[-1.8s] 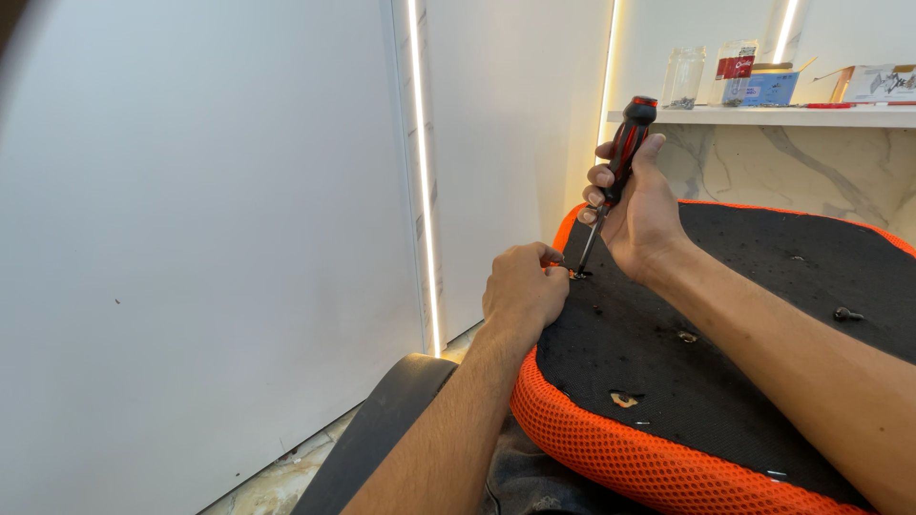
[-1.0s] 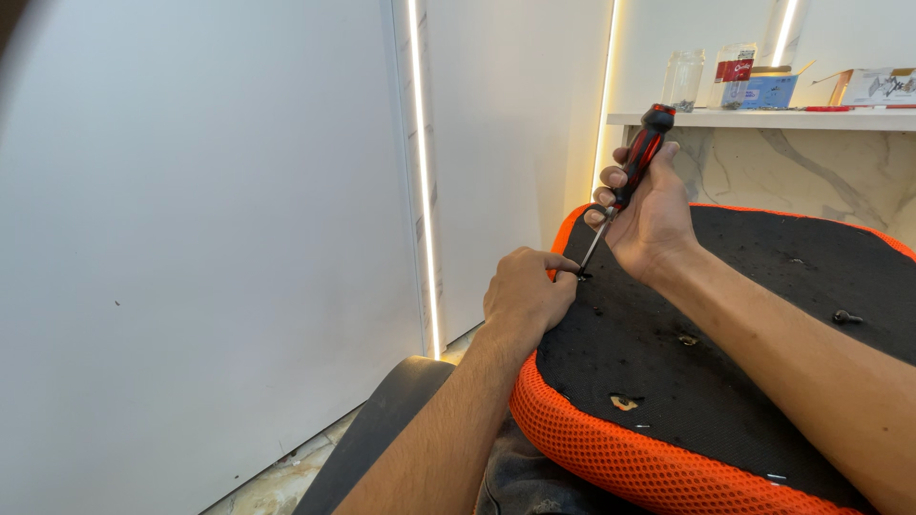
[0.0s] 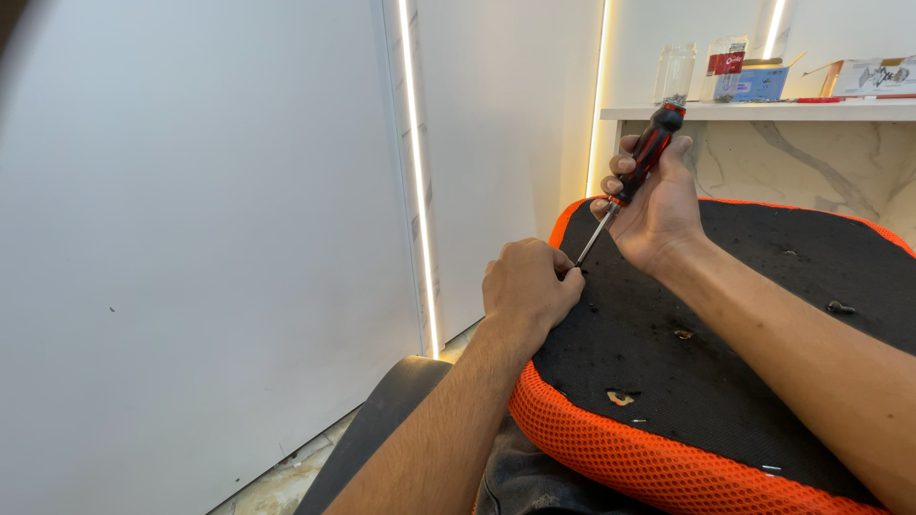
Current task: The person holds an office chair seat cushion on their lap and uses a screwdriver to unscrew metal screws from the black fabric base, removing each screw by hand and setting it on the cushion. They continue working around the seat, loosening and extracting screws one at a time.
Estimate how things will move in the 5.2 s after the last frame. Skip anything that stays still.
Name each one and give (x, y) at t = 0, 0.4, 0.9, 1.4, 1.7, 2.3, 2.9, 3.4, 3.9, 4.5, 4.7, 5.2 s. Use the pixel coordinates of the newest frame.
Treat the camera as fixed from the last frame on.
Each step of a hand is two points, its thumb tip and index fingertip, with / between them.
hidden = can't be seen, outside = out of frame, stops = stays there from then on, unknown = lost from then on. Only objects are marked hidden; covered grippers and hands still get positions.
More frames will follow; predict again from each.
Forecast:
right hand: (694, 129)/(628, 145) (686, 128)/(624, 145) (695, 131)/(646, 158) (695, 131)/(634, 146) (697, 132)/(637, 145) (690, 131)/(639, 147) (696, 128)/(639, 144) (705, 128)/(645, 147) (700, 130)/(641, 146) (702, 134)/(640, 154) (694, 132)/(644, 159) (708, 127)/(655, 127)

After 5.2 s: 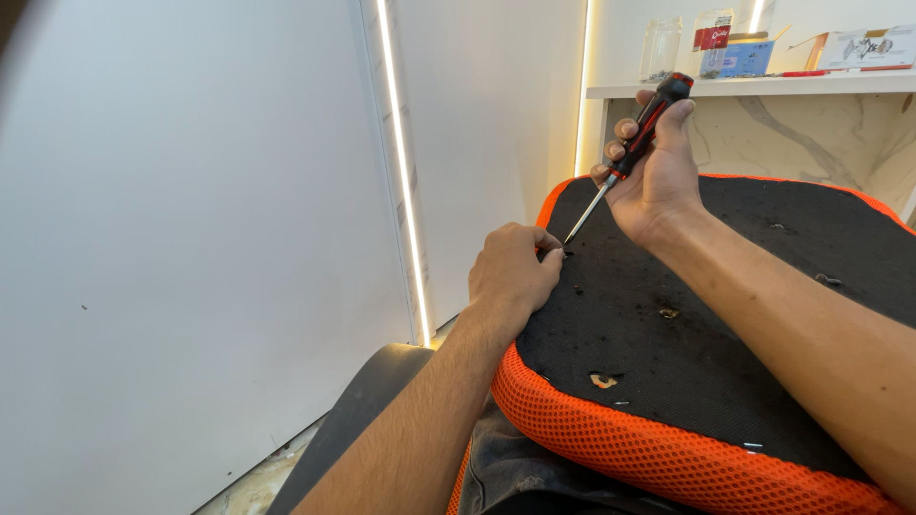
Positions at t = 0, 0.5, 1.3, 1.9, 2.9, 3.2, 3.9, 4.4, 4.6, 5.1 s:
red and black screwdriver: (637, 145) (625, 139) (598, 143) (610, 145) (613, 140) (616, 142) (621, 144) (616, 144) stops
left hand: (558, 257)/(555, 257) (556, 259)/(555, 259) (556, 261)/(554, 255) (556, 260)/(556, 252) (587, 265)/(557, 243) (587, 264)/(556, 247) (587, 263)/(559, 249) (566, 261)/(551, 259) stops
right hand: (694, 100)/(641, 101) (683, 87)/(620, 102) (647, 81)/(591, 121) (661, 88)/(596, 120) (661, 86)/(603, 115) (670, 91)/(605, 120) (679, 95)/(611, 120) (661, 91)/(617, 129) (670, 96)/(605, 119) (663, 86)/(610, 121)

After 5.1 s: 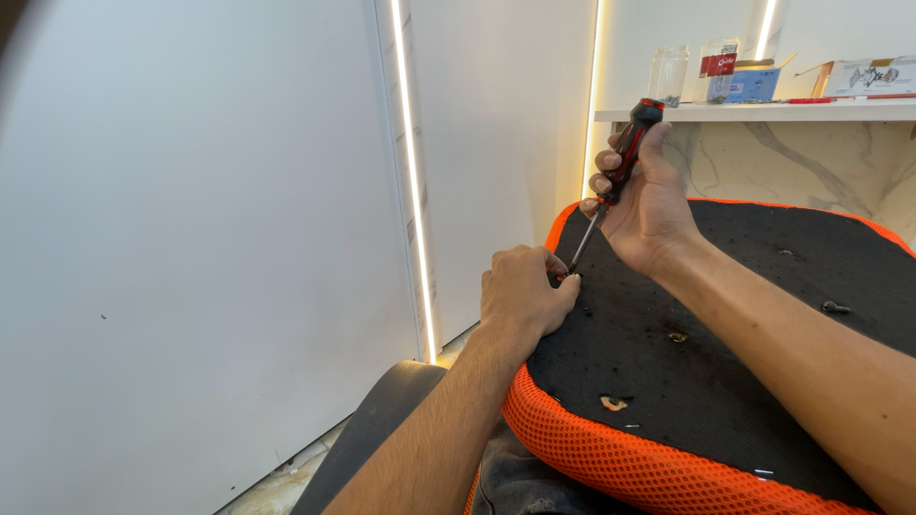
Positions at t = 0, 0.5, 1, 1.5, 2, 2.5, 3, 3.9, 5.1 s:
right hand: (670, 117)/(618, 148) (685, 123)/(621, 148) (687, 125)/(632, 146) (691, 127)/(630, 146) (685, 116)/(621, 145) (696, 109)/(627, 144) (683, 119)/(625, 145) (697, 116)/(631, 143) (675, 106)/(612, 137)

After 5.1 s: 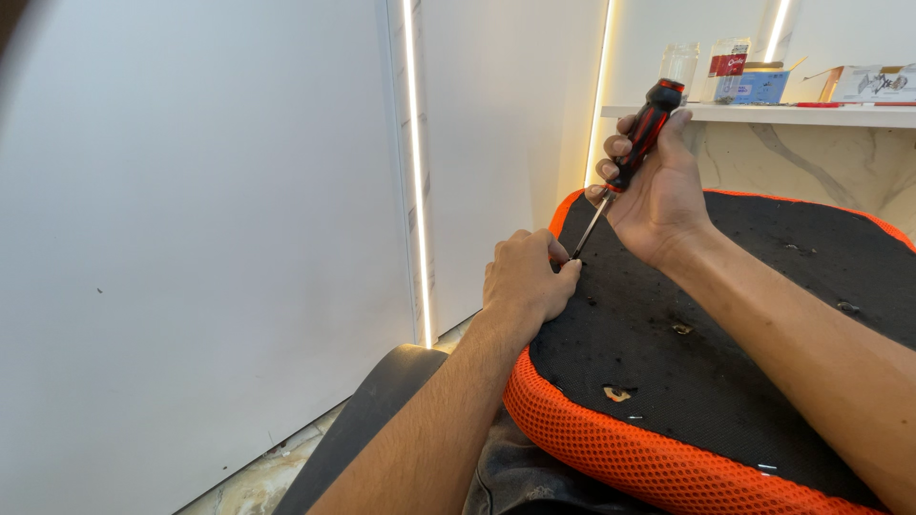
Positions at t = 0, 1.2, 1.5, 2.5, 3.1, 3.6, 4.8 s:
red and black screwdriver: (635, 150) (648, 153) (642, 152) (641, 153) (642, 151) (642, 152) (670, 184)
left hand: (577, 267)/(560, 270) (577, 267)/(551, 255) (599, 278)/(554, 248) (601, 277)/(564, 254) (602, 276)/(565, 254) (602, 278)/(565, 255) (594, 272)/(571, 258)
right hand: (692, 103)/(626, 131) (720, 106)/(651, 139) (702, 106)/(634, 132) (710, 109)/(639, 140) (706, 108)/(634, 135) (700, 113)/(645, 141) (749, 137)/(679, 150)

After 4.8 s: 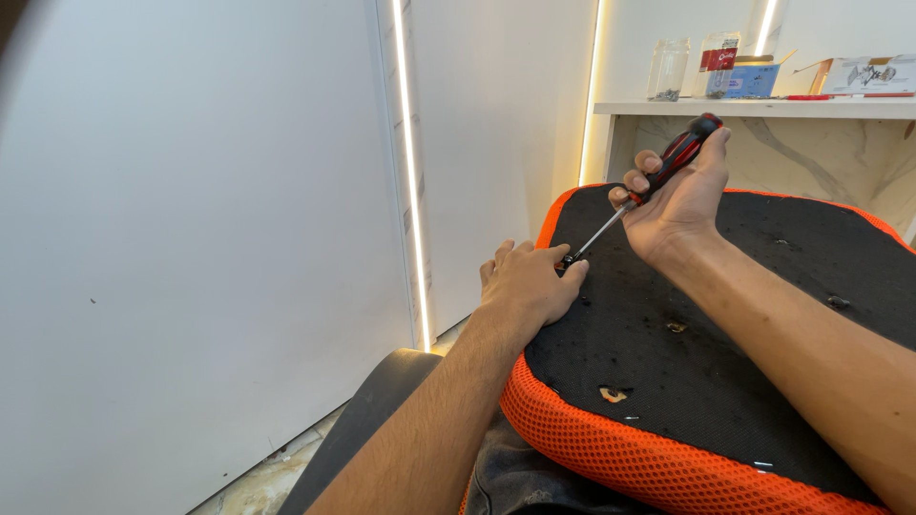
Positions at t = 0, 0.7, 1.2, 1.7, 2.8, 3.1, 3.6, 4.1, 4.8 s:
red and black screwdriver: (658, 177) (623, 144) (627, 146) (636, 146) stops
left hand: (585, 267)/(563, 254) (583, 257)/(564, 259) (584, 259)/(560, 267) (575, 259)/(570, 258) (564, 266)/(567, 243) (563, 266)/(565, 243) (562, 269)/(554, 247) (562, 267)/(555, 250) (570, 262)/(564, 257)
right hand: (735, 129)/(667, 143) (641, 106)/(620, 115) (667, 103)/(618, 125) (701, 99)/(635, 129) (692, 105)/(643, 138) (704, 100)/(636, 137) (694, 97)/(627, 124) (708, 103)/(644, 137) (698, 102)/(637, 133)

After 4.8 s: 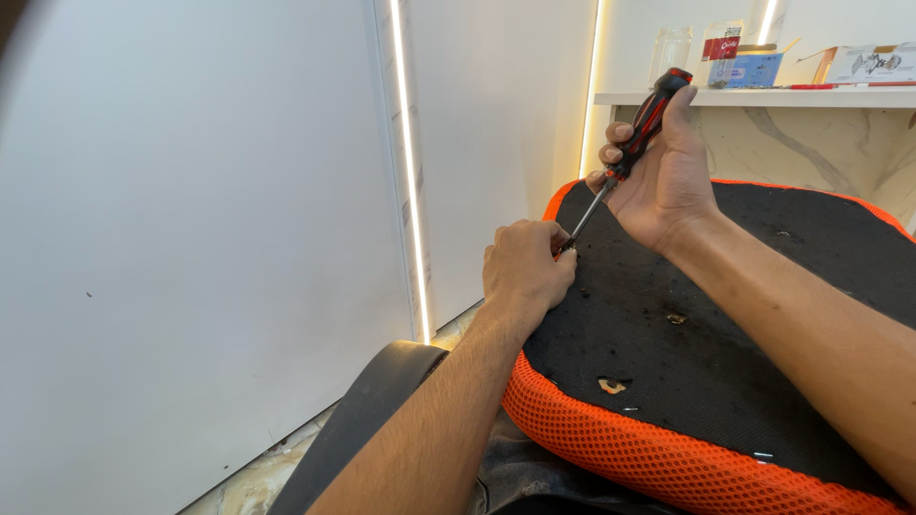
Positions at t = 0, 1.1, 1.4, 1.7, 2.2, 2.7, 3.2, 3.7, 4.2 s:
red and black screwdriver: (638, 139) (638, 134) (639, 136) (643, 139) (656, 153) (650, 146) (647, 149) (626, 140) (614, 135)
right hand: (701, 91)/(639, 123) (705, 83)/(630, 118) (705, 90)/(631, 119) (711, 94)/(638, 121) (729, 122)/(660, 138) (718, 100)/(648, 123) (688, 93)/(652, 123) (686, 74)/(630, 122) (677, 80)/(611, 124)

